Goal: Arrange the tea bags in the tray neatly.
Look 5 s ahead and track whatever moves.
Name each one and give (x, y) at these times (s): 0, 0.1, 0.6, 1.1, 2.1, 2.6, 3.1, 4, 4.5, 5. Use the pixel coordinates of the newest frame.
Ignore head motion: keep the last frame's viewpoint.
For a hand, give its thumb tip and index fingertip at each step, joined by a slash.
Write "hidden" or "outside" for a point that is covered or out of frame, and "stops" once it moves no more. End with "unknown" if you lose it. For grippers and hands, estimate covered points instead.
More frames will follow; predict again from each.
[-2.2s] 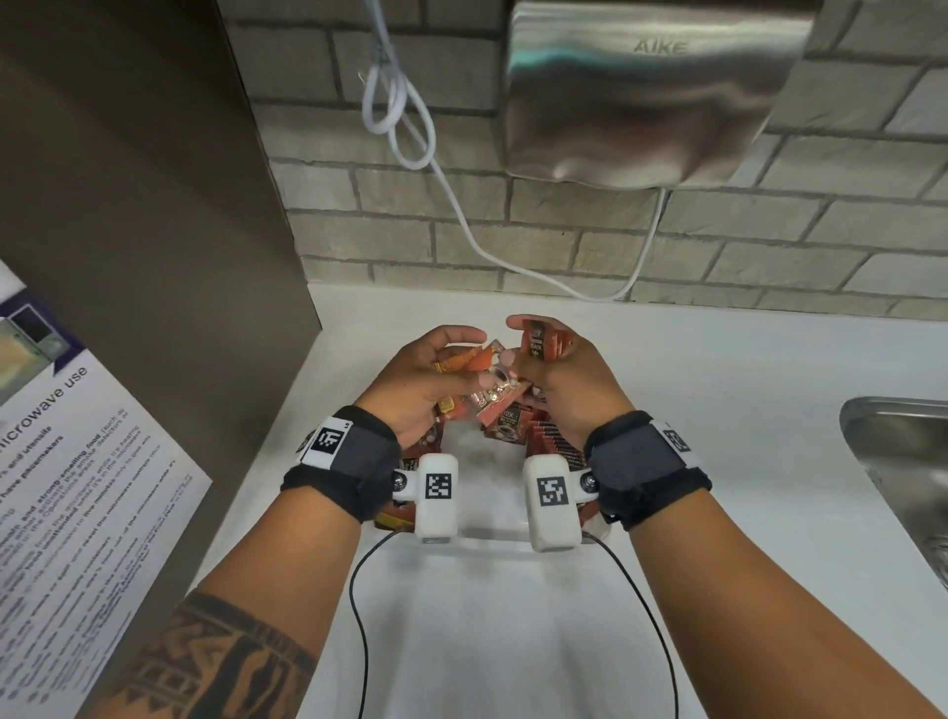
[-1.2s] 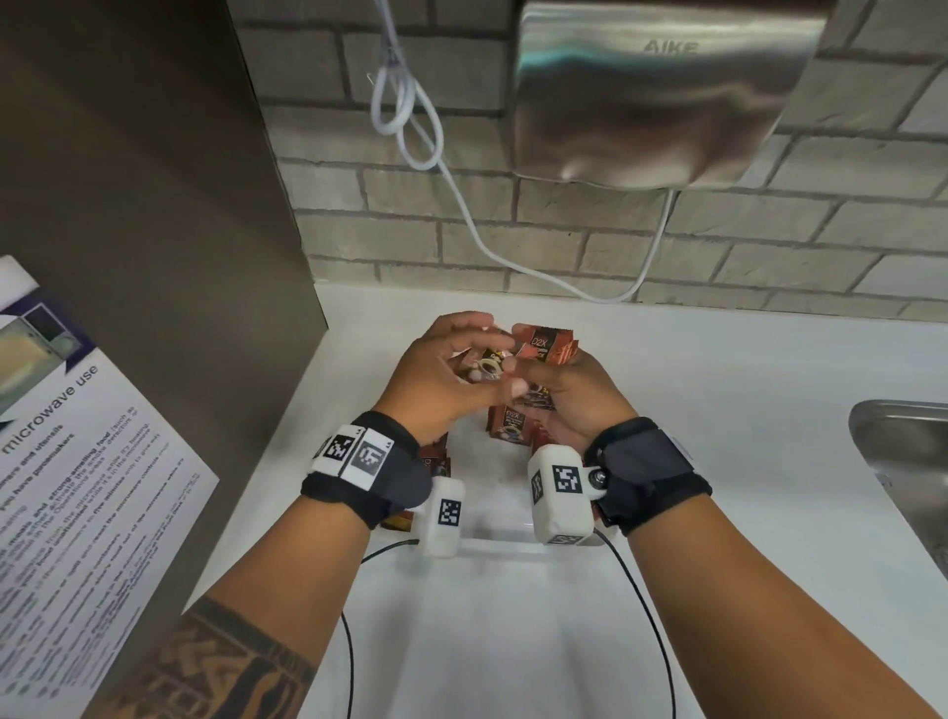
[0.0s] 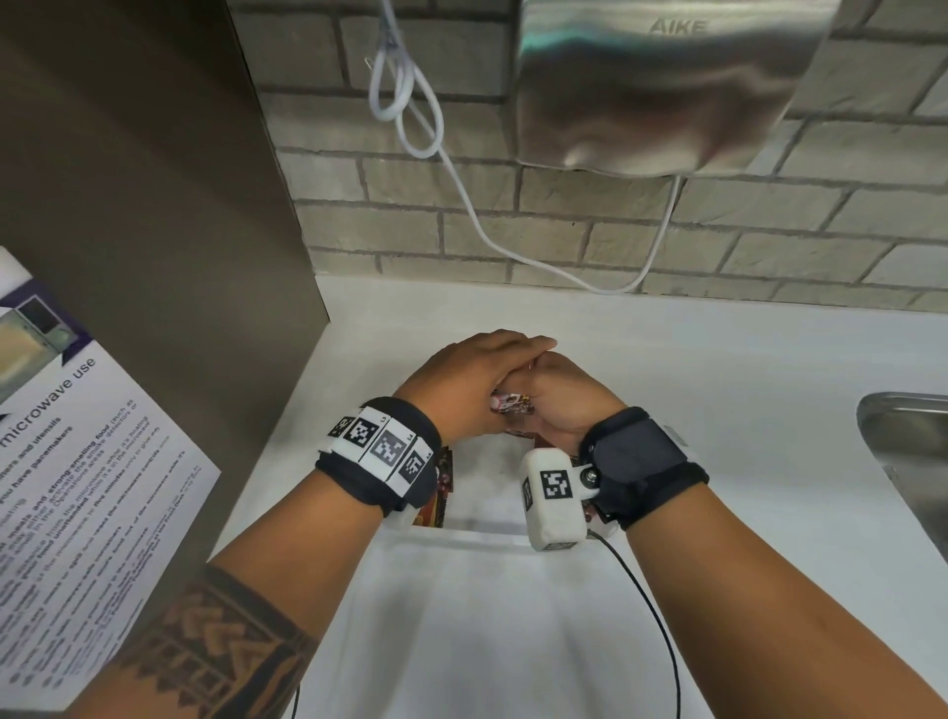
bunch of orange tea sachets: (512, 402) (511, 399) (478, 367) (479, 358) (467, 463) (496, 466) (494, 465) (486, 467) (492, 460) (493, 461)
left hand: (514, 418)/(550, 338) (509, 414)/(547, 334) (510, 353)/(504, 315) (509, 370)/(514, 341) (489, 455)/(490, 451) (505, 465)/(496, 467) (509, 461)/(511, 459) (492, 465)/(500, 467) (506, 456)/(499, 459) (513, 458)/(512, 456)
right hand: (493, 388)/(481, 378) (494, 382)/(483, 374) (488, 364)/(477, 350) (508, 340)/(503, 322) (524, 386)/(527, 388) (524, 395)/(524, 395) (529, 396)/(526, 396) (541, 386)/(526, 398) (544, 390)/(532, 405) (540, 397)/(524, 409)

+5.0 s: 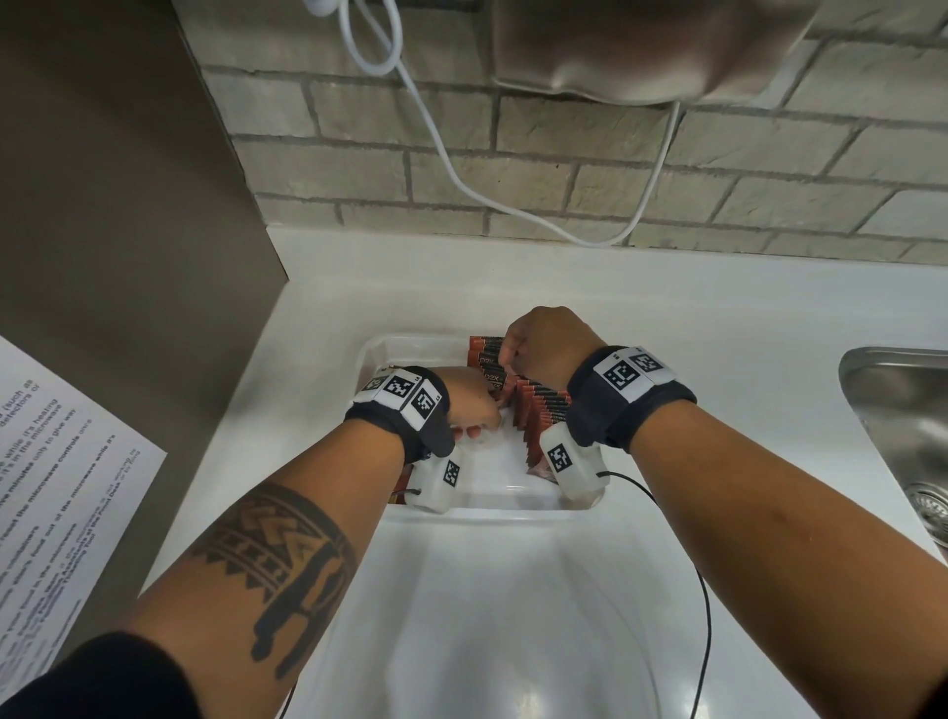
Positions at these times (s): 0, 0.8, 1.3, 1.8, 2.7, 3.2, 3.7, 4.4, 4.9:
bunch of orange tea sachets: (471, 430) (459, 340) (429, 333) (458, 441) (476, 433) (455, 419) (456, 321) (436, 341) (451, 438)
orange and black tea sachet: hidden (470, 341) (476, 336) (492, 384) (502, 386) (494, 385) (494, 385) (494, 385) hidden
orange and black tea sachet: hidden hidden hidden hidden hidden hidden (469, 324) (483, 338) (491, 387)
left hand: (492, 426)/(492, 423) (493, 372)/(480, 356) (480, 363)/(462, 358) (489, 438)/(476, 437) (493, 433)/(472, 438) (482, 413)/(470, 420) (494, 356)/(498, 335) (477, 381)/(454, 379) (497, 447)/(467, 442)
right hand: (521, 361)/(503, 375) (486, 336)/(486, 332) (501, 319)/(498, 321) (509, 370)/(495, 380) (519, 365)/(505, 373) (529, 341)/(506, 346) (497, 328)/(497, 326) (511, 320)/(506, 323) (504, 369)/(494, 377)

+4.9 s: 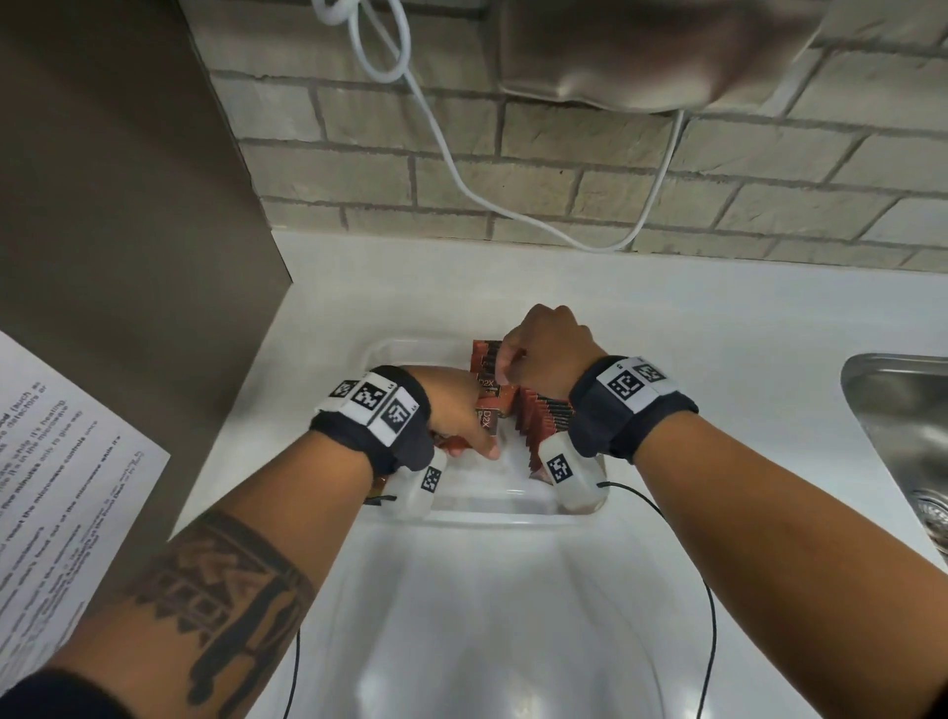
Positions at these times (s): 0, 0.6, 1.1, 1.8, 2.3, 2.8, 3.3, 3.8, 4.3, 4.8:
bunch of orange tea sachets: (455, 442) (476, 444) (475, 445) (470, 339) (434, 373) (491, 430) (496, 433) (497, 431) (470, 334) (475, 415)
orange and black tea sachet: hidden hidden hidden (488, 349) (503, 355) (502, 399) (506, 405) (505, 401) (505, 401) hidden
orange and black tea sachet: hidden hidden hidden hidden hidden hidden hidden hidden (490, 337) (496, 396)
left hand: (500, 451)/(470, 446) (513, 453)/(475, 446) (514, 453)/(478, 448) (502, 388)/(515, 359) (463, 408)/(425, 416) (498, 456)/(473, 449) (507, 456)/(474, 453) (505, 457)/(475, 454) (502, 378)/(519, 357) (469, 445)/(467, 436)
right hand: (507, 373)/(498, 381) (513, 369)/(511, 375) (519, 369)/(508, 376) (498, 335)/(501, 331) (520, 330)/(516, 335) (508, 372)/(500, 381) (504, 374)/(509, 375) (517, 357)/(507, 367) (510, 331)/(511, 327) (511, 372)/(503, 382)

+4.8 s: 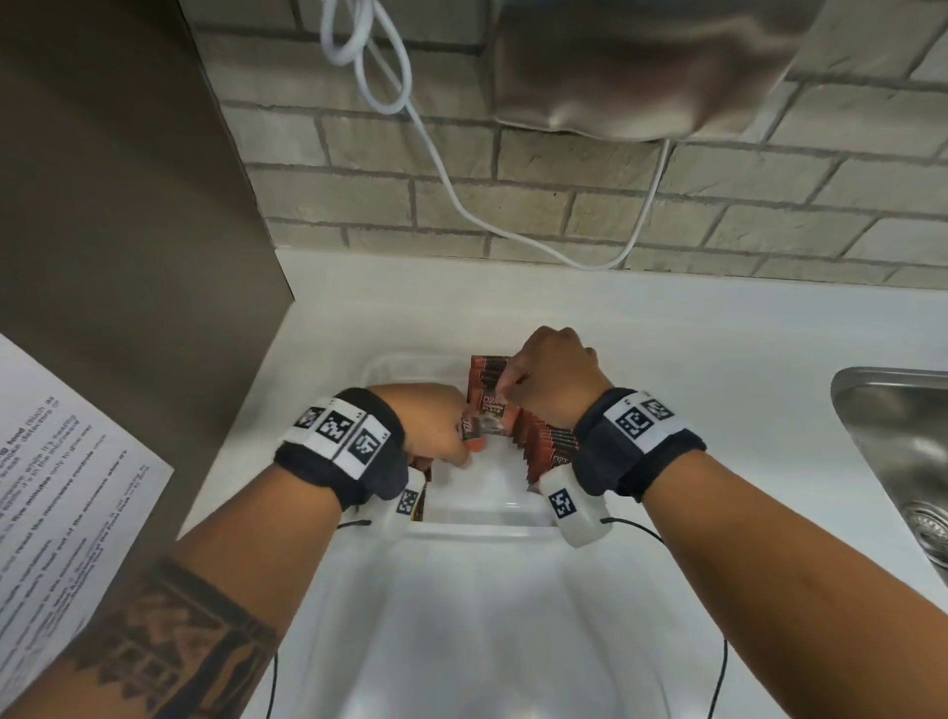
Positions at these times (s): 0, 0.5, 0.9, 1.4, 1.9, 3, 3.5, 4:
bunch of orange tea sachets: (472, 428) (496, 436) (497, 434) (492, 431) (485, 360) hidden hidden hidden
orange and black tea sachet: (493, 409) (507, 424) (510, 423) (504, 420) (504, 420) hidden hidden hidden
left hand: (467, 458)/(465, 449) (487, 464)/(469, 462) (487, 463)/(474, 463) (485, 457)/(470, 458) (496, 410)/(510, 382) (492, 464)/(497, 455) (494, 462)/(501, 448) (490, 460)/(488, 457)
right hand: (508, 386)/(500, 395) (505, 393)/(516, 391) (508, 391)/(504, 401) (514, 381)/(506, 389) (510, 349)/(511, 350) (510, 396)/(509, 406) (515, 393)/(513, 403) (525, 385)/(517, 397)

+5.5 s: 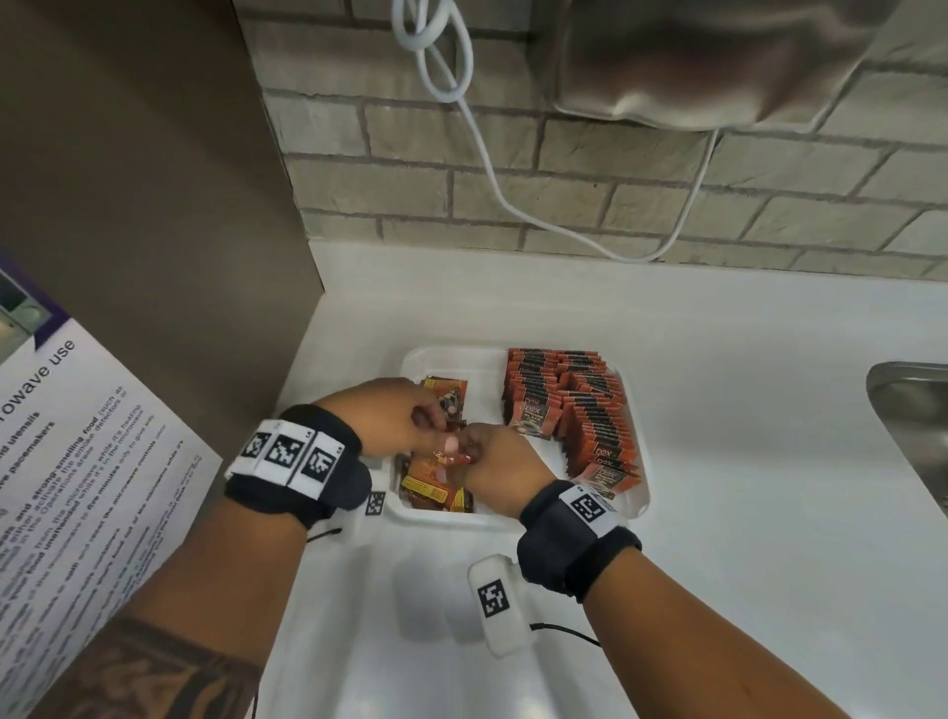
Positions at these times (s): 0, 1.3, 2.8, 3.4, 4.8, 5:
bunch of orange and yellow tea sachets: (438, 463) (444, 466) (487, 364) (467, 360) (475, 349) (474, 347)
small stack of orange tea sachets: hidden hidden hidden (570, 360) (544, 376) (543, 363)
left hand: (457, 444)/(444, 433) (416, 453)/(431, 438) (479, 360)/(492, 316) (465, 356)/(460, 316) (480, 318)/(481, 306) (466, 302)/(478, 305)
right hand: (438, 474)/(447, 457) (459, 487)/(457, 459) (524, 362)/(522, 361) (558, 341)/(538, 350) (530, 378)/(516, 363) (527, 367)/(508, 357)

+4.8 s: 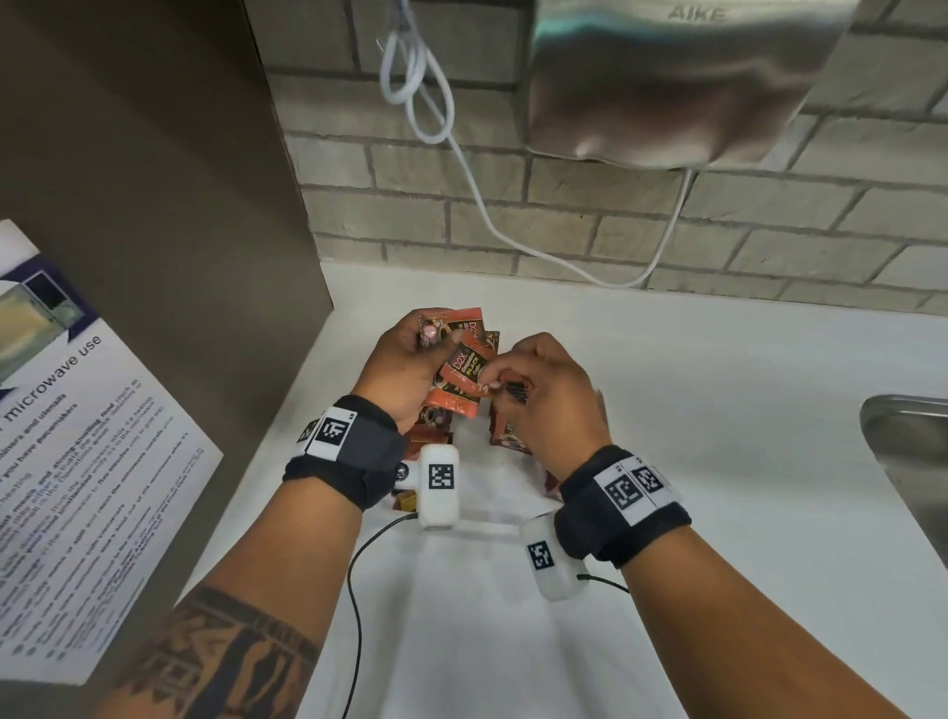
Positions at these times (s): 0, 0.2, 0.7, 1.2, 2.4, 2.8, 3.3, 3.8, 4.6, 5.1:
bunch of orange and yellow tea sachets: (458, 363) (457, 361) (462, 364) (443, 346) (457, 355) (464, 347) (456, 347) (467, 344) (454, 330) (439, 326)
small stack of orange tea sachets: (514, 388) (513, 376) (511, 379) (524, 404) (519, 372) (526, 363) (509, 387) (523, 370) (524, 351) (526, 357)
left hand: (458, 333)/(461, 323) (445, 318)/(458, 321) (481, 361)/(473, 335) (444, 320)/(438, 315) (448, 323)/(452, 320) (460, 322)/(466, 322) (495, 356)/(484, 339) (461, 343)/(467, 314) (481, 348)/(457, 319) (476, 353)/(447, 316)
right hand: (502, 390)/(488, 375) (498, 379)/(480, 369) (475, 396)/(498, 363) (504, 390)/(498, 372) (471, 391)/(485, 367) (513, 370)/(496, 356) (483, 397)/(480, 369) (479, 358)/(495, 342) (509, 347)/(510, 320) (497, 367)/(509, 325)

